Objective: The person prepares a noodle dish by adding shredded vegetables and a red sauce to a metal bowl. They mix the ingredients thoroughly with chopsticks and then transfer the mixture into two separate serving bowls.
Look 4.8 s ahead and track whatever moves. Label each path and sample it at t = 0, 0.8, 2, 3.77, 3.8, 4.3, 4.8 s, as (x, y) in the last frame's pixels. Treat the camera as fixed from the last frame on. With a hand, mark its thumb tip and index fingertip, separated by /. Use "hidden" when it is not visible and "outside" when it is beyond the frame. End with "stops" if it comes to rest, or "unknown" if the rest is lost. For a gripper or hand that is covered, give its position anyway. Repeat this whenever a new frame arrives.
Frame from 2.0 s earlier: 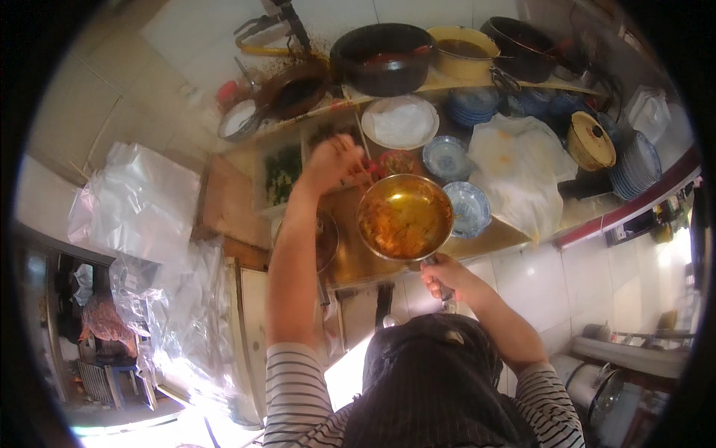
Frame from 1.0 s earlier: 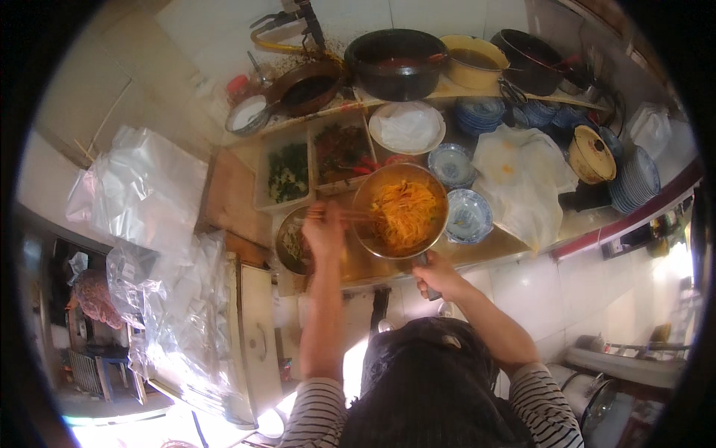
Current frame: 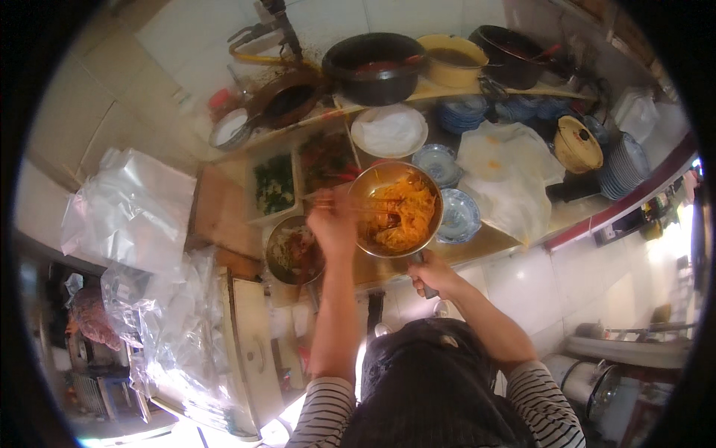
metal mixing bowl with handle: (395, 209) (464, 186) (474, 185) (472, 184) (472, 184) (470, 184) (481, 188)
pair of wooden chopsticks: (358, 205) (417, 190) (437, 195) (469, 224) (463, 229) stops
left hand: (333, 192)/(334, 197) (406, 183)/(401, 185) (441, 192)/(437, 193) (462, 254)/(465, 244) (462, 257)/(464, 247) (453, 262)/(456, 252) (453, 259)/(456, 251)
right hand: (412, 271)/(409, 257) (472, 244)/(482, 232) (489, 238)/(495, 227) (500, 236)/(505, 221) (501, 236)/(506, 222) (499, 237)/(505, 222) (501, 245)/(509, 230)

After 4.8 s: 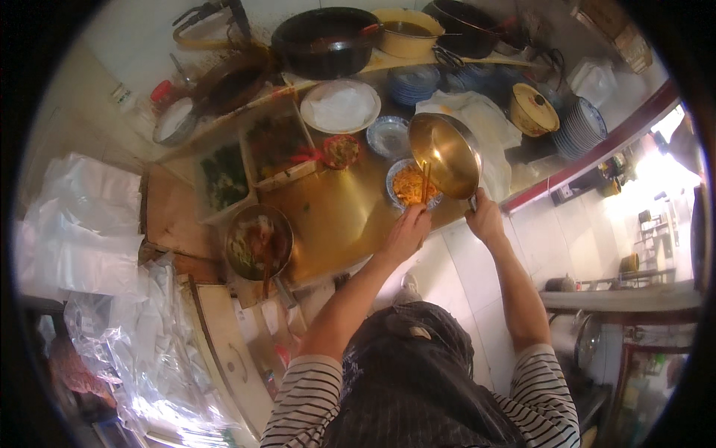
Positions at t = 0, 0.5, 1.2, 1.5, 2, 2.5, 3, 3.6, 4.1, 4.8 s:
metal mixing bowl with handle: (444, 156) (396, 126) (340, 107) stops
metal mixing bowl with handle: (258, 242) (258, 242) (258, 242) (258, 242) (258, 242) (258, 242) (258, 242) (266, 256) (267, 239) (294, 215)
pair of wooden chopsticks: (425, 195) (352, 189) (291, 280) (272, 266) (232, 277) (323, 158) hidden hidden (247, 249) (267, 230)
blue and white serving bowl: (389, 137) (391, 137) (393, 138) (393, 138) (354, 184) (335, 226) (340, 229) stops
left hand: (424, 230)/(426, 221) (353, 209)/(350, 205) (285, 298)/(285, 297) (265, 280)/(266, 277) (227, 292)/(228, 288) (325, 164)/(323, 156) (292, 202)/(282, 193) (250, 246)/(248, 248) (246, 242)/(244, 247) (277, 225)/(274, 224)
right hand: (470, 210)/(476, 195) (411, 175)/(409, 171) (383, 161)/(382, 158) (385, 153)/(385, 154) (379, 213)/(373, 208) (356, 260)/(352, 252) (339, 288)/(338, 286) (289, 294)/(290, 296) (304, 291)/(306, 286) (321, 275)/(325, 272)

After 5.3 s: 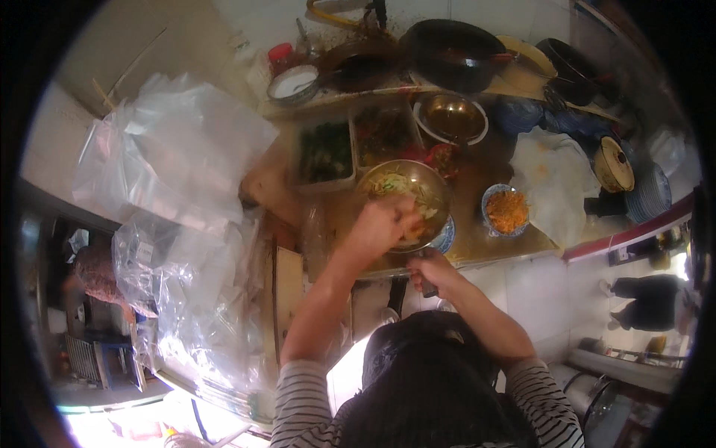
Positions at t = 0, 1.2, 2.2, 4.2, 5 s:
metal mixing bowl with handle: (403, 206) (402, 215) (416, 207) (405, 222) (416, 223)
pair of wooden chopsticks: hidden (403, 199) (398, 206) (395, 168) (379, 180)
left hand: (402, 208)/(398, 204) (408, 202)/(402, 204) (404, 198)/(398, 202) (409, 167)/(396, 172) (389, 161)/(379, 170)
right hand: (411, 270)/(415, 268) (414, 266)/(418, 265) (417, 268)/(421, 264) (421, 277)/(424, 272) (427, 275)/(431, 275)

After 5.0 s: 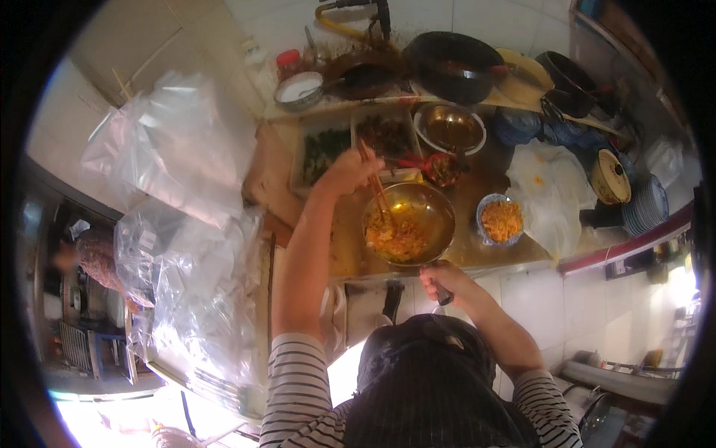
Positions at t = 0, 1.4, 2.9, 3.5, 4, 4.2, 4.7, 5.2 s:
metal mixing bowl with handle: (408, 224) (406, 211) (405, 205) (397, 207) (408, 200) (401, 200) (397, 214) (388, 223)
pair of wooden chopsticks: (375, 183) (355, 204) (350, 209) (362, 190) (361, 186) (390, 180) (406, 174) (399, 151)
left hand: (385, 164)/(375, 173) (357, 195)/(356, 201) (334, 190)/(333, 199) (357, 172)/(355, 179) (354, 178)/(355, 185) (398, 175)/(392, 180) (426, 172)/(413, 174) (406, 134)/(393, 143)
right hand: (419, 277)/(422, 276) (420, 272)/(424, 269) (414, 271)/(415, 263) (410, 267)/(413, 261) (417, 263)/(420, 260) (418, 267)/(421, 265) (425, 276)/(422, 269) (426, 281)/(425, 276)

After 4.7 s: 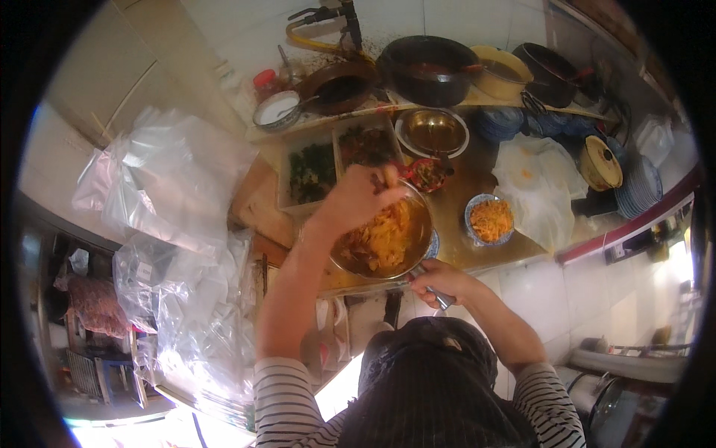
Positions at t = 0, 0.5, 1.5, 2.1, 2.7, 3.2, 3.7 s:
metal mixing bowl with handle: (380, 228) (373, 238) (387, 224) (383, 217) (394, 213) (399, 211) (400, 207)
pair of wooden chopsticks: (383, 190) (377, 166) (341, 238) (337, 209) (350, 211) stops
left hand: (403, 187)/(390, 189) (381, 148)/(370, 159) (344, 221)/(341, 227) (333, 201)/(334, 208) (332, 198)/(336, 206) (334, 201)/(338, 207) (337, 190)/(339, 197)
right hand: (413, 288)/(411, 281) (415, 292)/(415, 287) (411, 280)/(414, 275) (400, 277)/(403, 272) (407, 271)/(410, 266) (411, 269)/(413, 264) (413, 266)/(415, 262)

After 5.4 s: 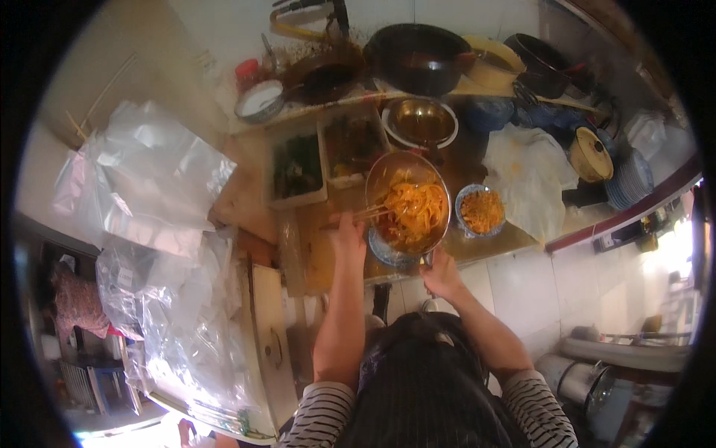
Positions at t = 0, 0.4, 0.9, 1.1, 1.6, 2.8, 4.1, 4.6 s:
metal mixing bowl with handle: (407, 204) (409, 211) (411, 208) (410, 205) (421, 200) (417, 191) (422, 194) (420, 196)
pair of wooden chopsticks: (360, 216) (357, 231) (354, 233) (365, 230) (390, 224) (425, 250) (422, 264) (417, 260)
left hand: (349, 211)/(343, 210) (351, 225)/(346, 226) (348, 225)/(346, 228) (362, 221)/(361, 225) (387, 225)/(382, 230) (422, 263)/(422, 258) (428, 285)/(428, 276) (415, 288)/(417, 279)
right hand: (423, 265)/(429, 249) (429, 266)/(439, 248) (436, 257)/(441, 248) (436, 257)/(444, 246) (443, 256)/(452, 241) (441, 246)/(441, 227) (444, 251)/(449, 235) (442, 252)/(446, 232)

